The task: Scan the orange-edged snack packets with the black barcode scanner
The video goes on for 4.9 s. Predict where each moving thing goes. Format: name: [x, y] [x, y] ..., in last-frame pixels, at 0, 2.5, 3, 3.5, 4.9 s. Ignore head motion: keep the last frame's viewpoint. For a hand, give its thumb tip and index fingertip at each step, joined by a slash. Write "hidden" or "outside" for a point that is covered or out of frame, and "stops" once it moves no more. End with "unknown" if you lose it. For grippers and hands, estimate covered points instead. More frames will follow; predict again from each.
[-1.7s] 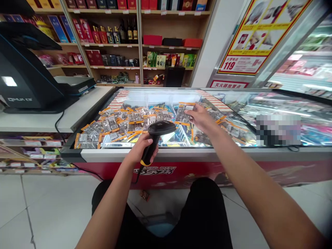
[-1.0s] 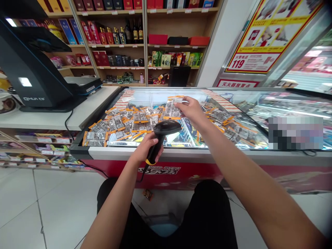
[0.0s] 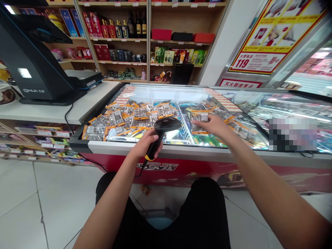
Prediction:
orange-edged snack packet: [200, 118] hidden [190, 104] hidden hidden

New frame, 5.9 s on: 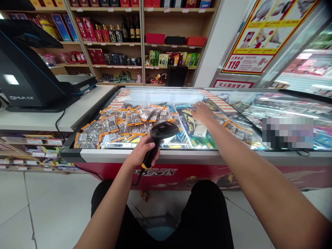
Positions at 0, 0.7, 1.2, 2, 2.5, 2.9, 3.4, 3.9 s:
orange-edged snack packet: hidden [191, 117] [190, 120] [189, 120] [186, 125] [181, 124] [181, 124] hidden
orange-edged snack packet: hidden hidden hidden hidden hidden hidden [200, 122] [188, 124]
right hand: [190, 110]/[194, 105] [194, 115]/[198, 113] [190, 123]/[193, 114] [190, 110]/[187, 106] [188, 118]/[192, 122] [195, 121]/[196, 115] [205, 126]/[195, 116] [198, 124]/[182, 115]

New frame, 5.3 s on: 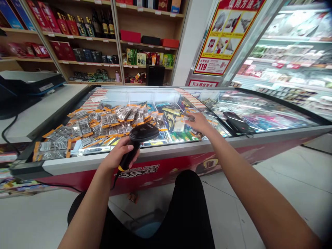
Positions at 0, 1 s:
orange-edged snack packet: [191, 116] [185, 120]

